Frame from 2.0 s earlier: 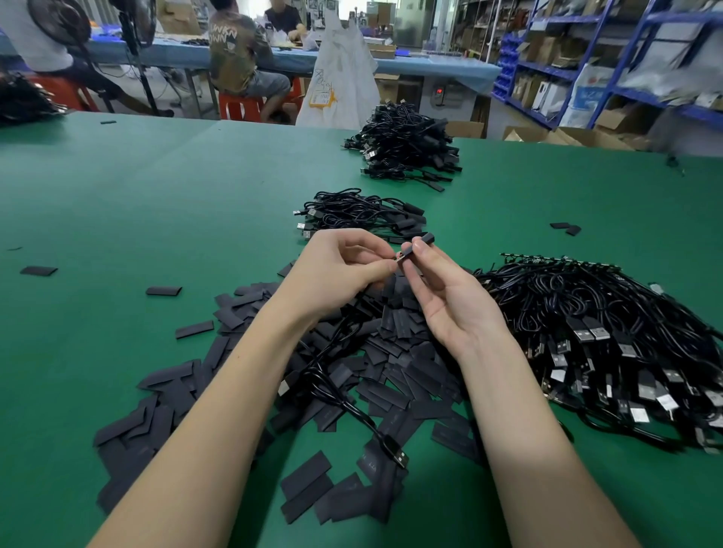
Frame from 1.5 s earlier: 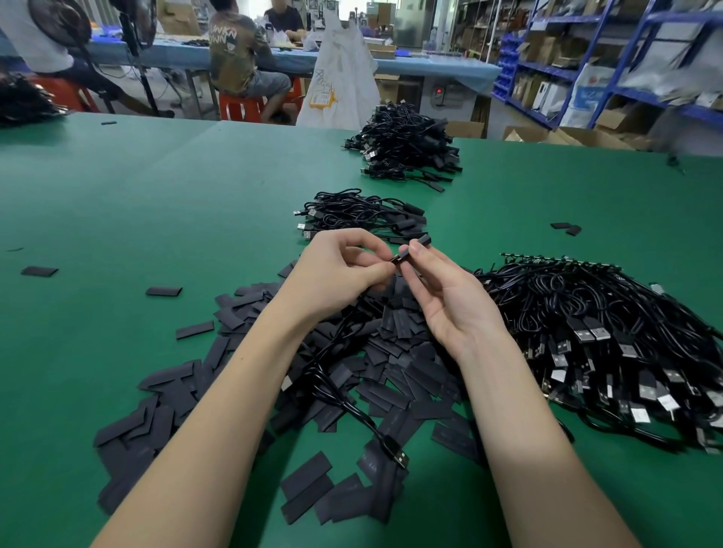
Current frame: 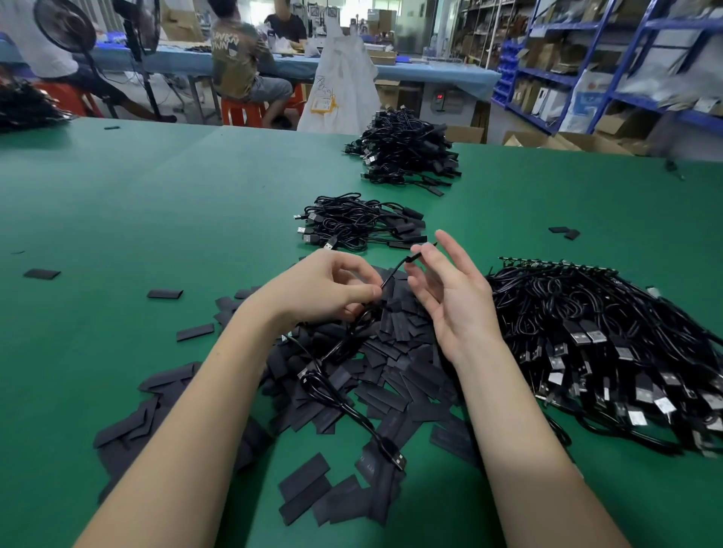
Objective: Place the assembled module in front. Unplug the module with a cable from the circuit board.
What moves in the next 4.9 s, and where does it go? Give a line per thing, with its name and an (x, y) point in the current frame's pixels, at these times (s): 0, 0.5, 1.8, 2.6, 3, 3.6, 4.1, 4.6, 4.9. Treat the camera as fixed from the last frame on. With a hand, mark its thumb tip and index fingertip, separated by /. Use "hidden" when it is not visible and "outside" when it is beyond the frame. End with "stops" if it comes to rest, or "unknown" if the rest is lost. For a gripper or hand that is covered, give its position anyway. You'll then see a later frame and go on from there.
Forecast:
black USB cable with module: (352, 333) (358, 217) hidden hidden hidden hidden hidden hidden hidden
flat black casing: (421, 251) (425, 177) hidden hidden hidden hidden hidden hidden hidden
black USB cable with module: (325, 391) (325, 391) (325, 391) (356, 332) (345, 345) (329, 346) (329, 349) stops
left hand: (379, 292)/(377, 296) (373, 179)/(383, 183) (327, 224)/(320, 254) (345, 239)/(345, 248) (333, 253)/(335, 247) (317, 250)/(321, 247) (320, 250)/(323, 248) stops
right hand: (423, 246)/(432, 231) (436, 246)/(428, 246) (390, 258)/(383, 266) (353, 279)/(358, 274) (352, 291)/(347, 294) (319, 300)/(316, 299) (333, 334)/(331, 318) (341, 336)/(337, 319) (343, 334)/(338, 318)

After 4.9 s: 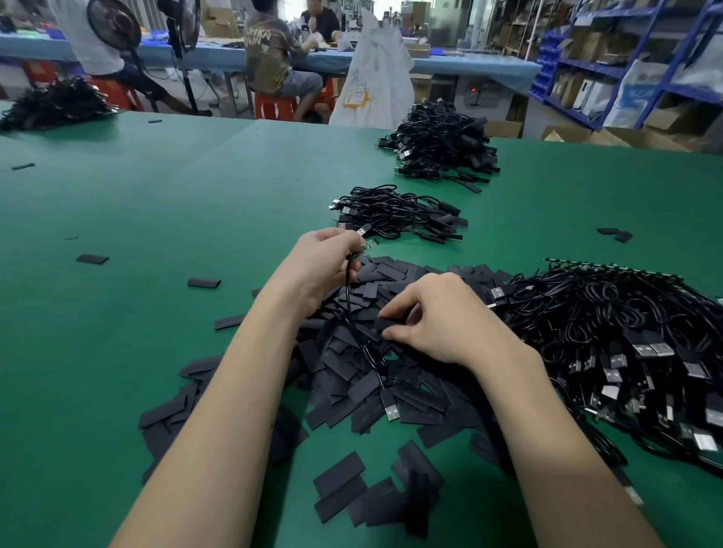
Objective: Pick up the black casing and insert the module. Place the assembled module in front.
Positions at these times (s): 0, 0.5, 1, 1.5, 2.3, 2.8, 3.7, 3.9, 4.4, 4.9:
black USB cable with module: (367, 348) (372, 348) (385, 352) (389, 354) (401, 338) (403, 339) (408, 335) (409, 334) (411, 338) (367, 251)
flat black casing: (387, 324) (434, 256) (457, 232) (457, 236) (465, 233) (454, 240) (453, 239) (455, 239) (460, 246) (413, 155)
left hand: (360, 247)/(363, 244) (383, 250)/(387, 246) (417, 254)/(419, 248) (425, 257)/(421, 254) (431, 258)/(429, 248) (437, 261)/(433, 250) (437, 260)/(431, 250) (438, 257)/(432, 243) (435, 271)/(435, 267) (383, 188)/(385, 184)
right hand: (378, 331)/(374, 314) (423, 269)/(428, 252) (458, 236)/(455, 224) (461, 243)/(453, 227) (462, 235)/(461, 233) (454, 237)/(450, 237) (451, 237)/(457, 218) (453, 237)/(459, 220) (471, 231)/(474, 221) (429, 279)/(424, 288)

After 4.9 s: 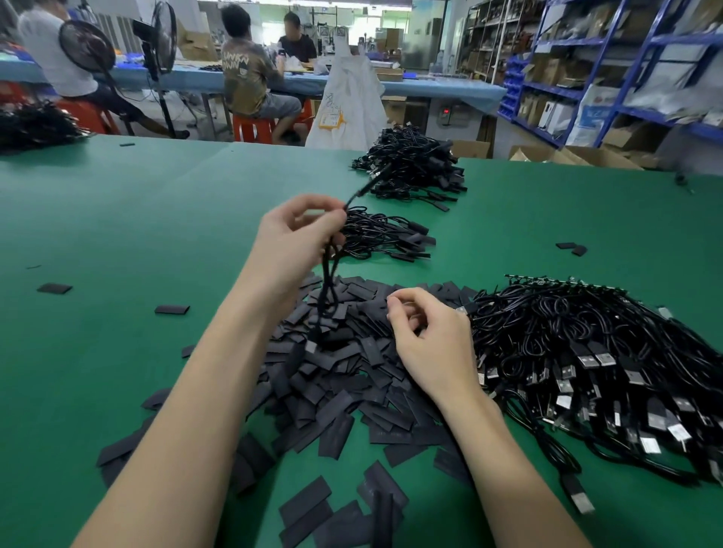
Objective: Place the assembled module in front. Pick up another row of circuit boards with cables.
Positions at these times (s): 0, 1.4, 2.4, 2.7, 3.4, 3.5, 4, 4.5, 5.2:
black USB cable with module: (329, 277) (367, 237) hidden hidden hidden hidden hidden hidden hidden
circuit board strip with black cables: (566, 314) (566, 314) (566, 314) (561, 298) (591, 272) (597, 265) (528, 252) (523, 279) (440, 278)
left hand: (344, 216)/(346, 211) (374, 254)/(364, 252) (521, 257)/(515, 273) (512, 255)/(506, 259) (509, 239)/(510, 233) (513, 233)/(517, 233) (474, 222)/(482, 229) (552, 201)/(479, 233) (378, 246)/(389, 253)
right hand: (394, 300)/(389, 309) (388, 307)/(386, 318) (557, 273)/(564, 263) (584, 277)/(576, 274) (596, 241)/(613, 218) (600, 224)/(617, 203) (550, 246)/(573, 229) (514, 269)/(514, 265) (530, 304)/(533, 285)

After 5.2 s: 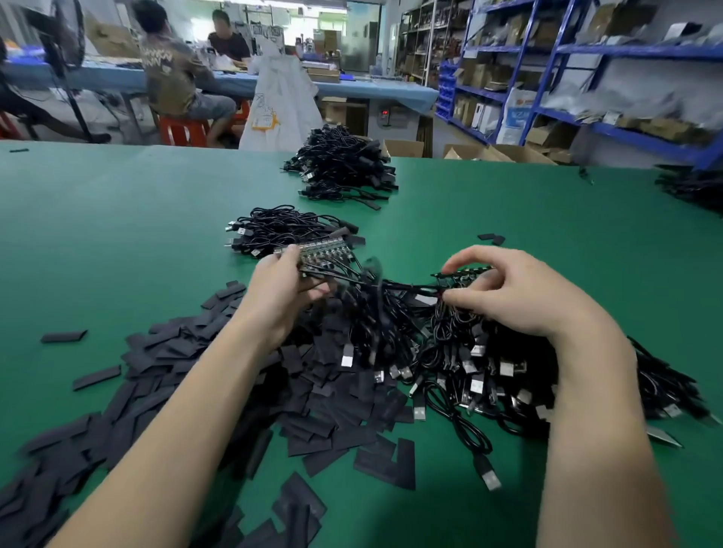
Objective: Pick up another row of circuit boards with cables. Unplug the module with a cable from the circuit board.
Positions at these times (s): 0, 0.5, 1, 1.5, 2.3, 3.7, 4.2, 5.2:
circuit board strip with black cables: (345, 277) (327, 285) (319, 288) (314, 288) (216, 344) (227, 361) (225, 369) (214, 392)
black USB cable with module: hidden hidden hidden hidden hidden (270, 386) (267, 386) (285, 371)
left hand: (297, 248)/(308, 255) (275, 255)/(300, 259) (291, 257)/(318, 268) (295, 248)/(326, 255) (222, 287)/(230, 297) (275, 244)/(251, 294) (258, 230)/(261, 294) (302, 291)/(301, 290)
right hand: (440, 295)/(442, 276) (391, 270)/(395, 257) (343, 248)/(347, 277) (335, 251)/(303, 263) (203, 328)/(185, 348) (270, 297)/(275, 298) (265, 291)/(264, 290) (300, 448)/(295, 452)

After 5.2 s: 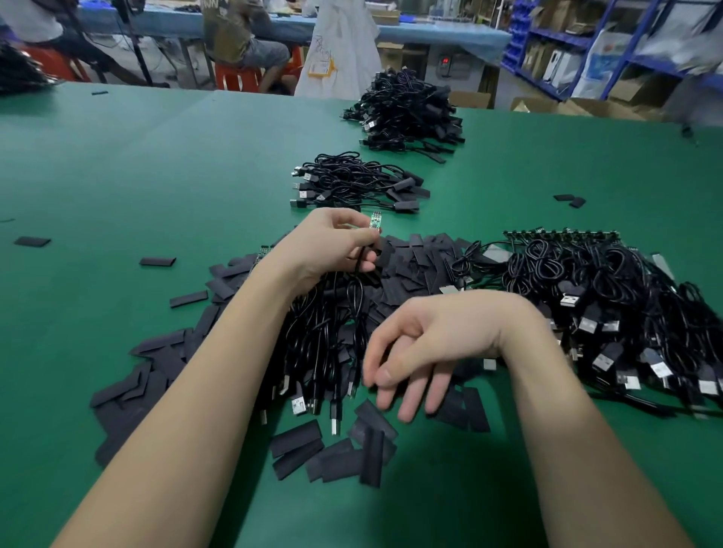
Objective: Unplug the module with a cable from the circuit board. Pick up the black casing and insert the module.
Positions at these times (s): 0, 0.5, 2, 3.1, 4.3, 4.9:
black USB cable with module: (354, 311) (345, 304) (356, 337) (368, 333) stops
flat black casing: hidden hidden (421, 303) (421, 245) (454, 216) (454, 222)
left hand: (376, 236)/(374, 234) (366, 216)/(366, 217) (394, 252)/(390, 249) (411, 251)/(408, 249) (426, 253)/(423, 245) (427, 256)/(426, 247)
right hand: (375, 378)/(370, 381) (377, 363)/(364, 372) (413, 312)/(431, 307) (403, 265)/(416, 259) (451, 221)/(448, 214) (456, 225)/(450, 216)

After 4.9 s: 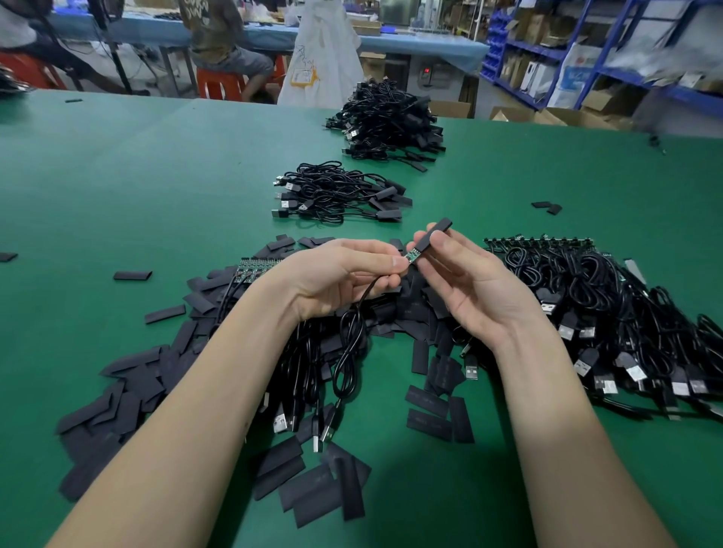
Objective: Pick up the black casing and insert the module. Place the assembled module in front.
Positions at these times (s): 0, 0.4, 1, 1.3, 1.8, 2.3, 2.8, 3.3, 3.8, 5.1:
circuit board strip with black cables: (296, 338) (296, 338) (296, 338) (296, 338) (296, 338) (296, 338) (296, 338) (296, 338) (296, 338) (287, 320)
black USB cable with module: (349, 350) (350, 350) (362, 336) (356, 330) (355, 328) (357, 329) (374, 323) (368, 328) (372, 295) hidden
flat black casing: (433, 234) (434, 232) (428, 234) (429, 233) (422, 235) (417, 232) (430, 231) (425, 233) (433, 196) hidden
left hand: (407, 267)/(406, 258) (406, 266)/(403, 256) (405, 260)/(397, 245) (402, 257)/(397, 247) (402, 255)/(395, 248) (401, 255)/(392, 247) (411, 253)/(404, 256) (409, 252)/(401, 257) (395, 235)/(396, 241) (325, 233)/(310, 258)
right hand: (435, 237)/(429, 227) (433, 236)/(428, 224) (427, 236)/(420, 231) (424, 234)/(420, 231) (417, 237)/(413, 234) (412, 234)/(421, 213) (425, 233)/(434, 217) (418, 236)/(426, 217) (472, 206)/(460, 212) (374, 252)/(370, 251)

